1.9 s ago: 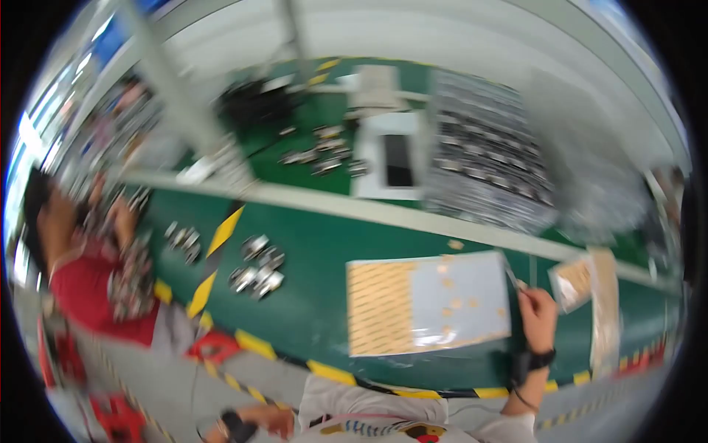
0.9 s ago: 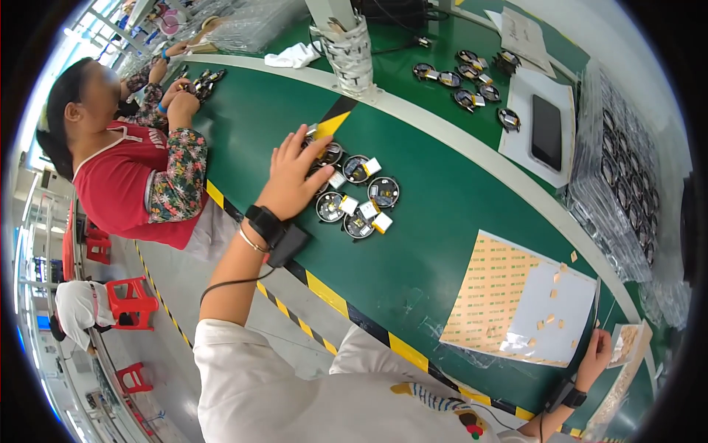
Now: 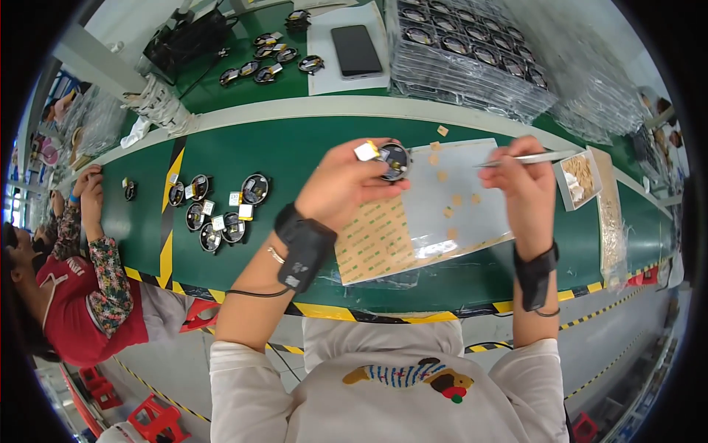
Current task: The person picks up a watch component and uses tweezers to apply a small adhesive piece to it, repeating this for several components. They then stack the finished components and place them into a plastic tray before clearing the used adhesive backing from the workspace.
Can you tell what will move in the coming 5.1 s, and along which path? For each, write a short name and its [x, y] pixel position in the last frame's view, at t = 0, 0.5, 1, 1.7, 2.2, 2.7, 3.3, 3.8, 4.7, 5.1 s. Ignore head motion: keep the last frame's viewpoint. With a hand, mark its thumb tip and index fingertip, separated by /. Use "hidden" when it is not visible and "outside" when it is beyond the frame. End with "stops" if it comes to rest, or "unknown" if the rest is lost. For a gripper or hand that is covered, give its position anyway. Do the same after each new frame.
metal tweezers: [531, 158] [454, 152] [466, 158] [469, 179] [466, 190] [463, 198] [498, 176] [425, 211] [449, 189] [463, 198]
round black watch case with battery: [392, 162] [370, 157] [375, 158] [404, 186] [401, 187] [400, 183] [411, 191] [413, 193] [411, 181] [412, 183]
small tan adhesive square: hidden [396, 160] [410, 166] [405, 185] [402, 183] [401, 179] hidden hidden hidden hidden
left hand: [382, 161]/[390, 146] [361, 159]/[372, 146] [368, 160]/[378, 148] [396, 190]/[408, 185] [403, 187]/[408, 179] [399, 188]/[408, 173] [399, 193]/[419, 180] [406, 201]/[425, 182] [406, 187]/[416, 171] [404, 190]/[415, 169]
right hand: [503, 156]/[507, 145] [427, 156]/[430, 150] [445, 158]/[448, 156] [438, 180]/[446, 176] [431, 191]/[435, 184] [431, 193]/[436, 186] [460, 170]/[455, 153] [432, 198]/[426, 169] [427, 194]/[438, 189] [426, 202]/[433, 198]

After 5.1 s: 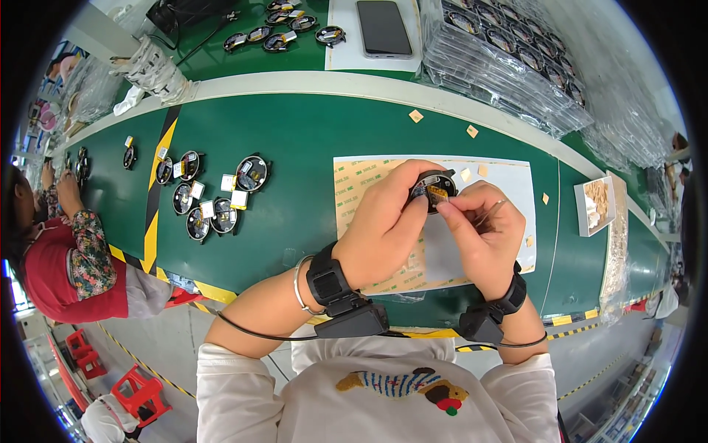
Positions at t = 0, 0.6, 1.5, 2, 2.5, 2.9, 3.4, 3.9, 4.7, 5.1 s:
metal tweezers: [487, 214] [481, 182] [470, 197] [474, 200] [505, 169] [529, 169] [483, 201] [475, 211] [460, 234] [479, 211]
round black watch case with battery: [435, 190] [436, 203] [434, 226] [436, 221] [474, 183] [439, 128] stops
round black watch case with battery: [251, 173] [251, 173] [251, 173] [251, 173] [274, 154] [295, 138] [416, 193] [406, 191] [399, 187] [390, 173]
sheet of adhesive squares: [435, 224] [435, 224] [435, 224] [435, 224] [435, 224] [435, 224] [435, 224] [435, 224] [435, 224] [429, 198]
left hand: [423, 196]/[438, 173] [431, 214]/[439, 187] [441, 237]/[431, 226] [441, 228]/[433, 216] [293, 143]/[271, 125] [312, 145]/[298, 138] [411, 214]/[430, 165] [399, 210]/[416, 163] [398, 201]/[412, 169] [391, 186]/[399, 154]
right hand: [444, 211]/[453, 209] [447, 193]/[460, 183] [443, 222]/[446, 218] [441, 217]/[453, 218] [480, 178]/[484, 177] [512, 167]/[506, 166] [458, 199]/[463, 186] [450, 225]/[455, 207] [446, 264]/[443, 250] [460, 232]/[459, 222]

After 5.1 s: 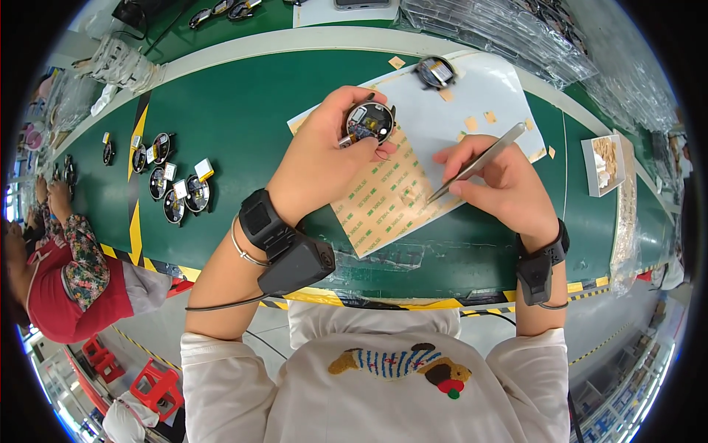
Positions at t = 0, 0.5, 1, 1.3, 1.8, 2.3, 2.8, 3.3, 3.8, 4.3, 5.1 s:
metal tweezers: [478, 163] [483, 149] [496, 144] [497, 136] [496, 147] [494, 156] [468, 157] [467, 143] [477, 150] [467, 135] [497, 114]
round black watch case with battery: [370, 123] [367, 120] [375, 136] [402, 167] [403, 164] [400, 151] [410, 139] [414, 157] [422, 154] [423, 172] [455, 124]
small tan adhesive square: hidden hidden [447, 207] [419, 175] [406, 160] [400, 148] hidden hidden hidden hidden hidden
left hand: [373, 139]/[380, 103] [373, 136]/[378, 100] [375, 147]/[382, 116] [400, 181]/[420, 154] [408, 177]/[419, 160] [402, 161]/[415, 139] [397, 149]/[421, 116] [407, 154]/[422, 140] [417, 171]/[430, 143] [425, 186]/[413, 178] [200, 175]/[197, 148]
right hand: [458, 187]/[455, 176] [459, 175]/[459, 165] [483, 167]/[483, 157] [476, 141]/[476, 133] [456, 153]/[462, 140] [451, 154]/[454, 140] [437, 159]/[443, 149] [433, 163]/[446, 159] [430, 163]/[443, 160] [427, 169]/[445, 161] [482, 128]/[481, 124]

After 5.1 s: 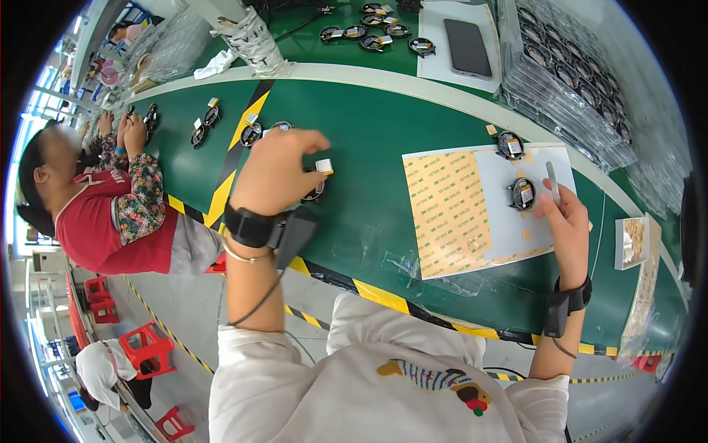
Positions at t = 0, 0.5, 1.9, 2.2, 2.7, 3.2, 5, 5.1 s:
metal tweezers: [554, 188] [577, 198] [534, 220] [544, 227] [562, 218] [547, 246] stops
round black watch case with battery: [313, 188] [388, 135] [486, 181] [487, 188] [502, 214] [493, 210] [503, 203] [503, 204]
small tan adhesive square: hidden hidden hidden [493, 256] [503, 214] [498, 208] hidden hidden
left hand: [317, 171]/[322, 147] [384, 128]/[380, 121] [482, 191]/[488, 173] [481, 199]/[489, 176] [495, 226]/[507, 207] [494, 212]/[501, 205] [497, 204]/[513, 196] [497, 204]/[512, 196]
right hand: [542, 197]/[541, 194] [574, 194]/[557, 199] [514, 233]/[517, 222] [526, 235]/[529, 228] [538, 216]/[540, 209] [523, 228]/[525, 220] [510, 228]/[520, 215] [510, 228]/[521, 215]

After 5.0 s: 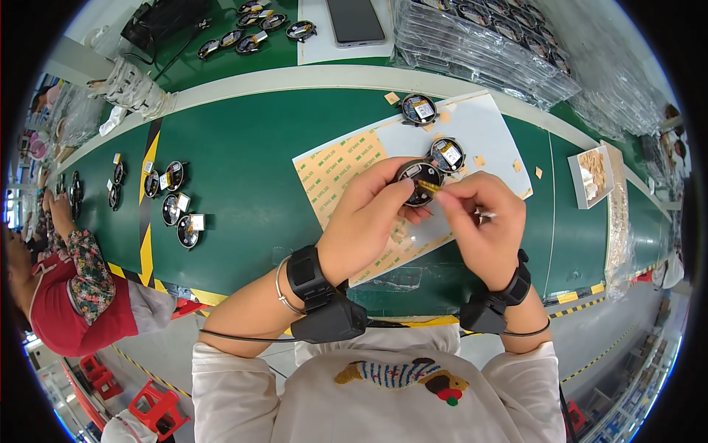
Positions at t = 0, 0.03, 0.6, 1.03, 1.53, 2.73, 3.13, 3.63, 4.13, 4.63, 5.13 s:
metal tweezers: [482, 215] [487, 211] [484, 182] [483, 203] [489, 176] [513, 136] [492, 125] [495, 161] [470, 181] [472, 185] [501, 175]
round black watch case with battery: [418, 183] [419, 184] [422, 187] [420, 188] [433, 186] [480, 155] [451, 153] stops
round black watch case with battery: [188, 230] [188, 230] [188, 230] [188, 230] [188, 230] [179, 233] [202, 227] [391, 152] [379, 154] [379, 152] [421, 188]
small tan adhesive square: hidden hidden hidden hidden hidden hidden hidden hidden hidden [412, 230] [423, 186]
left hand: [413, 185]/[433, 168] [412, 184]/[432, 168] [411, 183]/[427, 171] [413, 191]/[424, 170] [427, 202]/[435, 170] [195, 230]/[192, 208] [208, 222]/[199, 206] [377, 148]/[392, 136] [373, 152]/[393, 137] [373, 150]/[391, 134] [410, 190]/[436, 166]
right hand: [437, 206]/[446, 189] [438, 205]/[447, 189] [440, 203]/[449, 196] [434, 208]/[446, 207] [439, 194]/[451, 183] [487, 148]/[493, 158] [477, 135]/[486, 141] [481, 159]/[462, 165] [443, 200]/[443, 186] [452, 196]/[452, 188] [477, 177]/[476, 164]

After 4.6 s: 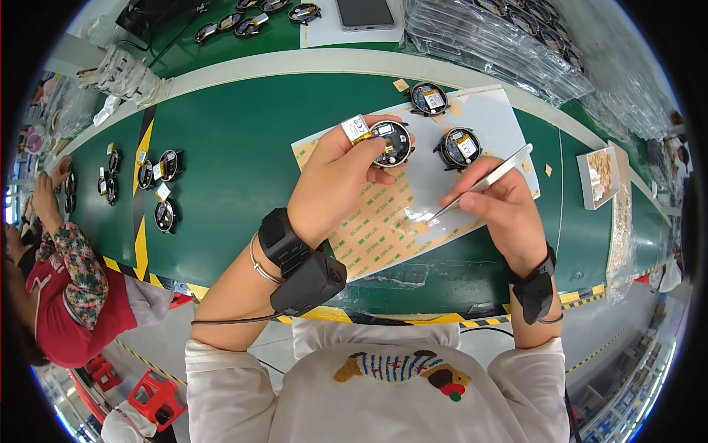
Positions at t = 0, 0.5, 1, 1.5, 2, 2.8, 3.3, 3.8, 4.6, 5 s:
metal tweezers: [482, 183] [515, 176] [516, 175] [506, 221] [509, 187] [510, 206] [507, 195] [430, 219] [483, 201] [490, 198]
round black watch case with battery: [388, 144] [438, 187] [438, 187] [422, 188] [427, 188] [434, 184] [431, 185] [442, 226] [432, 191] [443, 186]
small tan adhesive square: [419, 226] [434, 183] [437, 185] [432, 184] [427, 183] [431, 178] [428, 180] hidden hidden hidden
left hand: [381, 141]/[400, 124] [421, 186]/[447, 161] [420, 187]/[443, 161] [423, 185]/[434, 171] [415, 192]/[440, 163] [421, 186]/[430, 158] [415, 184]/[425, 156] [430, 217]/[446, 213] [422, 182]/[437, 162] [433, 197]/[449, 160]
right hand: [462, 192]/[462, 185] [490, 176]/[489, 162] [493, 175]/[494, 164] [465, 203]/[470, 188] [476, 190]/[482, 175] [474, 194]/[479, 180] [474, 191]/[478, 180] [446, 206]/[436, 184] [440, 197]/[454, 199] [444, 195]/[456, 194]

